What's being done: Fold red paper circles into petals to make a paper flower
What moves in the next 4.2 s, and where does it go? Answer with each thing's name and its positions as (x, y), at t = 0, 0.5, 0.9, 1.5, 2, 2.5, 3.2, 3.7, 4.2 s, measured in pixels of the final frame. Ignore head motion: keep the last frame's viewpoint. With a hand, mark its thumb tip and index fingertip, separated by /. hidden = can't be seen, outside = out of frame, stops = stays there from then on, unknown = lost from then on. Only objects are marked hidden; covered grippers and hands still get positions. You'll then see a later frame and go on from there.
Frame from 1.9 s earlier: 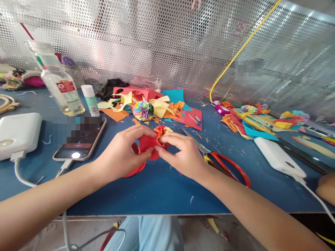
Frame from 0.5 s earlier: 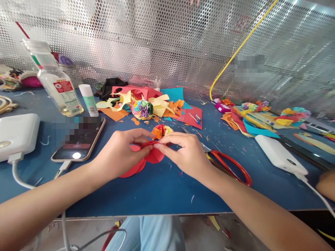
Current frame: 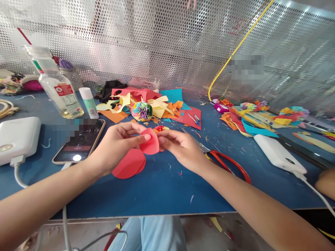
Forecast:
red paper circle: (150, 142) (151, 146) (152, 149) (157, 150) (158, 150) (152, 142) (156, 140) (162, 136) (156, 147)
left hand: (153, 137)/(149, 132) (156, 140)/(154, 135) (154, 144)/(155, 143) (155, 145)/(157, 145) (156, 145)/(157, 144) (151, 138)/(150, 134) (150, 137)/(149, 136) (157, 154)/(152, 139) (153, 147)/(153, 144)
right hand: (159, 138)/(151, 139) (153, 149)/(153, 141) (154, 148)/(152, 142) (157, 145)/(154, 147) (155, 147)/(150, 144) (157, 150)/(150, 129) (160, 144)/(153, 130) (165, 133)/(160, 130) (165, 140)/(159, 139)

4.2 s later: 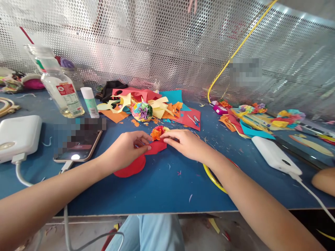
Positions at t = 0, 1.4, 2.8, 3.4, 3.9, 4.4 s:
red paper circle: (156, 146) (159, 155) stops
red paper circle: (129, 166) hidden (131, 157) (148, 139) (152, 140) (150, 147)
left hand: (153, 147)/(153, 144) (157, 158)/(162, 161) (128, 161)/(136, 148) (153, 136)/(155, 134) (154, 142)/(159, 136) (154, 152)/(148, 156)
right hand: (165, 140)/(159, 139) (160, 151)/(158, 151) (158, 157)/(157, 152) (156, 146)/(154, 145) (157, 140)/(158, 136) (155, 144)/(156, 143)

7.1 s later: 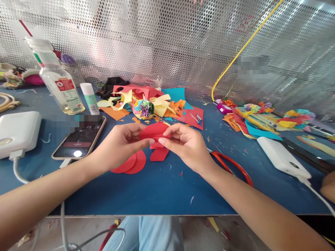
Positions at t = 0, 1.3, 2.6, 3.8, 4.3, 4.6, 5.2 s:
red paper circle: (154, 133) (155, 147) (151, 147) (155, 141) (154, 145) (153, 144) (154, 138)
left hand: (155, 143)/(156, 138) (152, 154)/(155, 146) (156, 146)/(157, 146) (160, 145)/(160, 144) (157, 152)/(156, 149) (153, 150)/(152, 141) (151, 146)/(153, 120)
right hand: (160, 140)/(166, 135) (155, 154)/(155, 132) (163, 152)/(152, 158) (160, 141)/(161, 137) (156, 148)/(157, 140) (153, 152)/(153, 136) (165, 136)/(163, 130)

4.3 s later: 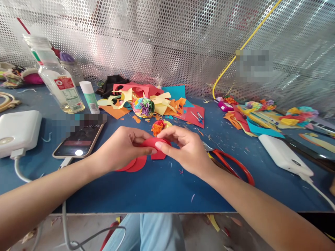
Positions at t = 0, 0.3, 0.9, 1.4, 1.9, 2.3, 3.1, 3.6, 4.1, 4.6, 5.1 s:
red paper circle: (154, 143) (153, 142) (154, 136) (152, 140) (154, 141) (153, 137) (153, 147) (155, 150) (152, 150) (154, 141) (155, 142)
left hand: (157, 150)/(156, 147) (153, 148)/(152, 139) (151, 144)/(153, 118) (149, 137)/(154, 129) (153, 138)/(151, 137) (151, 136)/(146, 132) (154, 144)/(156, 135) (154, 145)/(157, 145) (152, 142)/(155, 145) (155, 136)/(157, 139) (154, 138)/(156, 135)
right hand: (156, 146)/(157, 138) (153, 150)/(153, 134) (165, 134)/(164, 127) (165, 140)/(152, 133) (171, 135)/(161, 140) (162, 139)/(160, 122) (161, 143)/(157, 130) (159, 142)/(156, 132) (159, 143)/(153, 134) (156, 142)/(154, 134) (157, 140)/(156, 140)

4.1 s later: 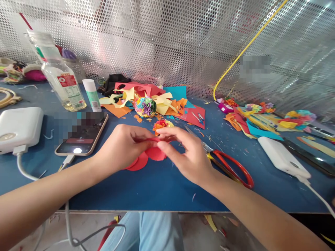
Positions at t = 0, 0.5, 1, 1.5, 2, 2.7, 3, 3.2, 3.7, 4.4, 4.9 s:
red paper circle: (155, 149) (157, 139) (159, 141) (159, 142) (161, 143) (159, 138) (160, 147) (163, 149) (170, 155) stops
red paper circle: (128, 161) (128, 161) (128, 161) (128, 161) (128, 161) (128, 161) (123, 156) (120, 155) (150, 146) (162, 141) (158, 144)
left hand: (154, 141)/(158, 144) (159, 135)/(160, 138) (157, 138)/(159, 134) (156, 138)/(158, 136) (159, 144)/(161, 143) (156, 135)/(155, 133) (131, 160)/(136, 139) (131, 157)/(129, 145) (157, 129)/(157, 141) (162, 145)/(167, 135) (162, 152)/(158, 151)
right hand: (162, 142)/(156, 133) (159, 141)/(157, 133) (160, 139)/(159, 139) (161, 138)/(158, 139) (162, 143)/(161, 150) (164, 140)/(156, 132) (169, 145)/(160, 149) (172, 153)/(163, 157) (158, 154)/(150, 147) (161, 139)/(164, 137) (160, 142)/(164, 143)

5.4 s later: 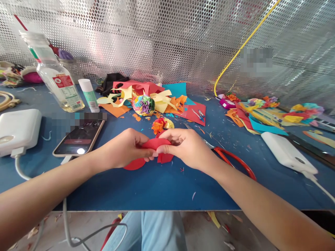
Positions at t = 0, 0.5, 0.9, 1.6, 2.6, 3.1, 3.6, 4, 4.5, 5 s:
red paper circle: (155, 145) (156, 141) (151, 143) (157, 145) (156, 142) (155, 138) (153, 140) (150, 139) (154, 134) (158, 129)
left hand: (157, 154)/(153, 159) (156, 151)/(165, 140) (155, 152)/(155, 151) (156, 156)/(165, 147) (158, 160)/(174, 148) (162, 156)/(172, 139) unknown
right hand: (155, 149)/(157, 145) (169, 134)/(161, 122) (150, 159)/(129, 153) (146, 163)/(136, 159) (147, 165)/(150, 167) (140, 174)/(128, 157) (138, 177)/(128, 157) (144, 173)/(137, 151) (146, 175)/(142, 164) (165, 126)/(166, 117)

